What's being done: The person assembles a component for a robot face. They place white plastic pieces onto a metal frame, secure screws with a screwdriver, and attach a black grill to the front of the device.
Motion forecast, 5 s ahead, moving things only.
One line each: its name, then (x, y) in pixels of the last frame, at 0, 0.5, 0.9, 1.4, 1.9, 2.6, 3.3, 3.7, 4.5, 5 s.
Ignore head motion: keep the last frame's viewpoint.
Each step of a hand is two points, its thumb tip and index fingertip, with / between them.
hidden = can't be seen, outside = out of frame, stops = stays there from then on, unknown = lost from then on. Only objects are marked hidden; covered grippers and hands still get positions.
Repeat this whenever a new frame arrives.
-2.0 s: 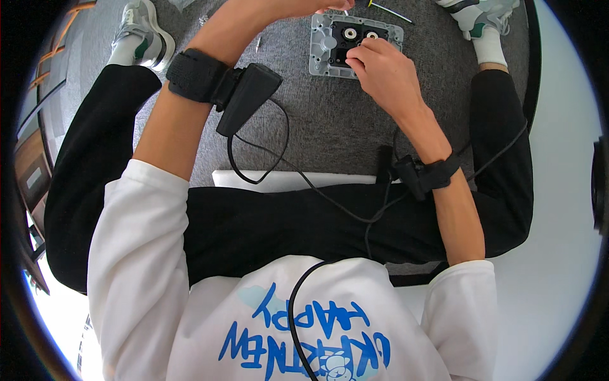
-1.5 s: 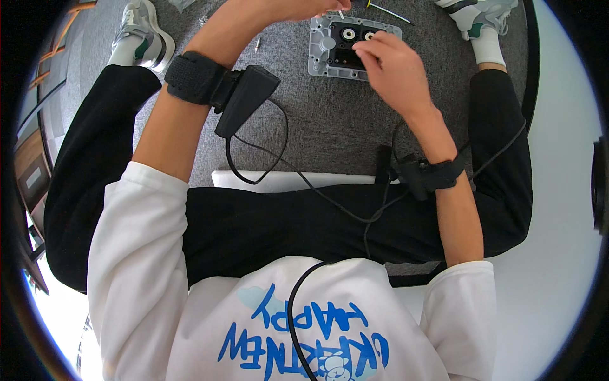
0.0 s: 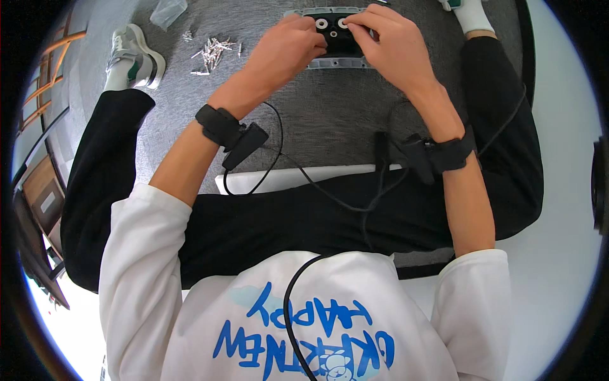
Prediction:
bunch of small silver pins: hidden hidden hidden hidden hidden hidden (227, 44) (218, 40) (308, 45) (305, 33)
small silver metal pin: hidden hidden hidden hidden hidden hidden hidden hidden (322, 37) (348, 38)
left hand: (321, 50)/(321, 44) (315, 50)/(318, 44) (308, 45)/(317, 42) (310, 44)/(319, 46) (318, 46)/(320, 44) (229, 18)/(220, 8) (222, 45)/(222, 43) (215, 42)/(216, 39) (309, 38)/(308, 38) (299, 32)/(302, 36)
right hand: (353, 25)/(353, 22) (354, 25)/(354, 20) (354, 27)/(354, 20) (352, 29)/(353, 24) (352, 31)/(353, 26) (351, 32)/(350, 27) (350, 35)/(347, 30) (353, 37)/(350, 31) (332, 37)/(333, 32) (356, 35)/(354, 31)

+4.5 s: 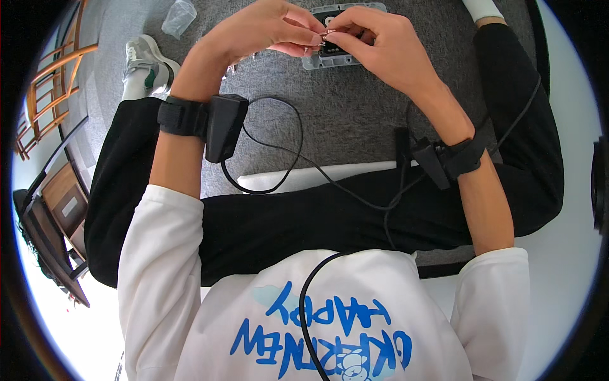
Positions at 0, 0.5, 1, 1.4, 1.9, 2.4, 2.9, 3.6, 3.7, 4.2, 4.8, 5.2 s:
bunch of small silver pins: (314, 44) (310, 32) (311, 25) (311, 25) (324, 40) (304, 29) (305, 29) (308, 31) (309, 31) (309, 30) (311, 34) (320, 37)
small silver metal pin: (324, 35) (352, 35) (341, 47) (327, 48) (327, 48) (327, 48) (327, 48) (327, 48) (327, 48) (327, 48) hidden hidden
small silver metal pin: hidden hidden hidden hidden (328, 33) (344, 40) (342, 43) (338, 40) (340, 43) (333, 45) stops
left hand: (314, 37)/(314, 37) (304, 31)/(307, 35) (305, 27)/(306, 30) (305, 26)/(307, 29) (323, 36)/(326, 39) (301, 26)/(303, 29) (302, 25)/(303, 28) (307, 27)/(310, 31) (307, 27)/(311, 31) (307, 25)/(310, 30) (310, 27)/(312, 32) (321, 29)/(319, 32)
right hand: (335, 34)/(336, 29) (361, 30)/(359, 26) (352, 43)/(350, 42) (347, 42)/(343, 39) (336, 32)/(338, 28) (358, 35)/(359, 31) (351, 39)/(352, 35) (349, 35)/(346, 33) (352, 38)/(347, 37) (352, 40)/(339, 37) (335, 32)/(328, 23) (332, 31)/(332, 21)

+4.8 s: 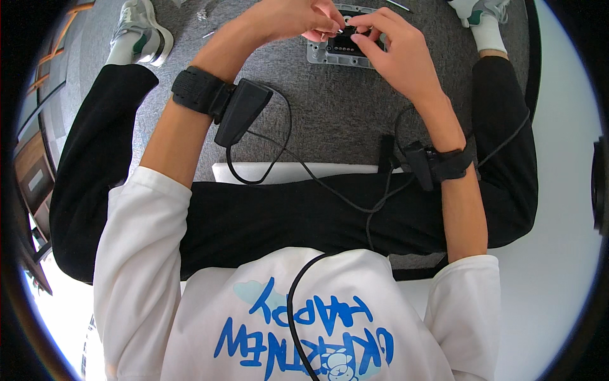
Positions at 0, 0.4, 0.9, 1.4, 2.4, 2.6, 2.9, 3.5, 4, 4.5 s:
small silver metal pin: (341, 31) (351, 32) (360, 23) (367, 23) (362, 46) (364, 46) (363, 47) (353, 48) (353, 48) hidden
small silver metal pin: hidden hidden hidden hidden hidden hidden hidden (349, 30) (370, 34) (367, 47)
left hand: (333, 26)/(333, 31) (344, 31)/(340, 33) (349, 21)/(347, 25) (341, 22)/(340, 26) (340, 18)/(338, 24) (341, 18)/(339, 23) (342, 18)/(339, 23) (344, 25)/(343, 28) (334, 16)/(333, 20) (335, 15)/(332, 21)
right hand: (357, 37)/(353, 26) (355, 35)/(356, 26) (370, 27)/(369, 29) (378, 29)/(367, 23) (366, 44)/(366, 40) (369, 44)/(368, 41) (371, 45)/(366, 39) (354, 36)/(356, 26) (380, 35)/(380, 30) (374, 47)/(373, 44)

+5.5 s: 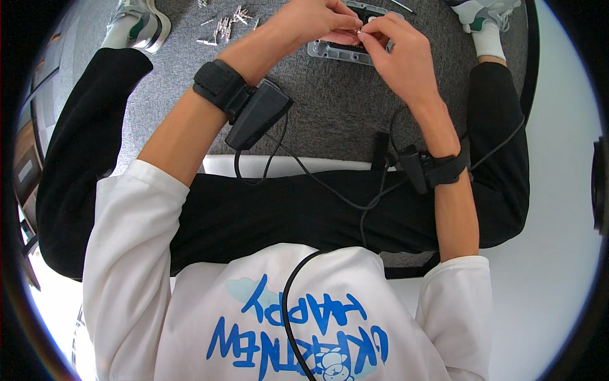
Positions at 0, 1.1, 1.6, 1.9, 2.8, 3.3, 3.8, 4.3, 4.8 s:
small silver metal pin: (360, 30) (364, 48) hidden hidden hidden hidden hidden hidden hidden
small silver metal pin: hidden (356, 24) (379, 25) (387, 24) (393, 34) (371, 47) (365, 48) stops
left hand: (355, 21)/(353, 27) (353, 14)/(350, 24) (375, 21)/(380, 28) (385, 20)/(391, 24) (387, 4)/(381, 13) outside outside (242, 18)/(231, 9) (233, 14)/(234, 13)
right hand: (361, 37)/(366, 32) (379, 40)/(378, 36) (388, 29)/(389, 26) (396, 29)/(398, 24) (397, 33)/(394, 25) (376, 45)/(377, 44) (377, 42)/(376, 38) (381, 37)/(382, 38) (382, 38)/(382, 37)

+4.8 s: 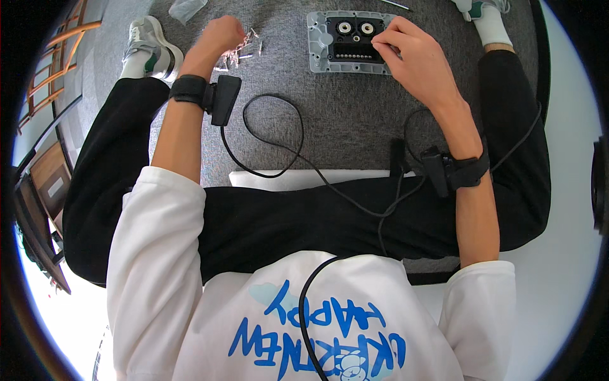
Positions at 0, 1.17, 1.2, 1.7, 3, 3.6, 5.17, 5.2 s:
left hand: (241, 40)/(242, 38) (333, 30)/(336, 29) (332, 31)/(335, 29) (309, 21)/(312, 20) (268, 33)/(270, 32) (267, 35)/(268, 34) (367, 19)/(364, 21) (367, 21)/(364, 22)
right hand: (380, 45)/(380, 42) (388, 52)/(392, 51) (387, 53)/(390, 52) (379, 55)/(383, 51) (386, 49)/(384, 48) (384, 51)/(382, 49) (376, 31)/(376, 22) (377, 31)/(377, 24)

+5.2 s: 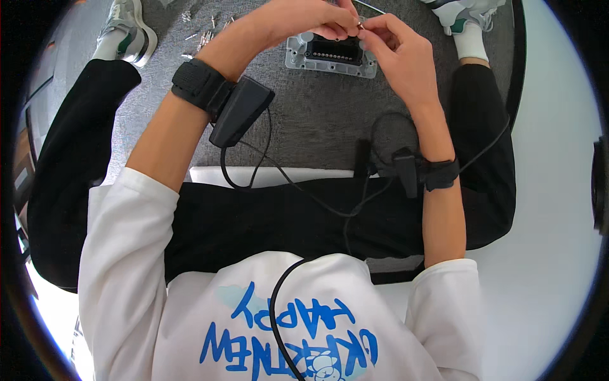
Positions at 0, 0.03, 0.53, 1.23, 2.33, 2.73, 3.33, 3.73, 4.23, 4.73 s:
small silver metal pin: (361, 27) (361, 28) (363, 29) (356, 56) (352, 59) (352, 59) hidden hidden hidden hidden
small silver metal pin: hidden hidden hidden hidden hidden (228, 22) (341, 34) (342, 32) (326, 53) (322, 52)
left hand: (354, 21)/(350, 22) (353, 22)/(350, 24) (353, 29)/(350, 37) (327, 11)/(331, 20) (226, 24)/(221, 14) (223, 16)/(223, 10) (335, 31)/(338, 32) (336, 20)/(332, 23) (302, 0)/(301, 5) outside/(271, 4)
right hand: (360, 33)/(362, 25) (361, 33)/(363, 27) (368, 33)/(368, 31) (362, 56)/(367, 52) (364, 46)/(364, 43) (365, 41)/(365, 39) (350, 38)/(350, 31) (352, 38)/(356, 35) (329, 52)/(335, 51) (328, 53)/(330, 52)

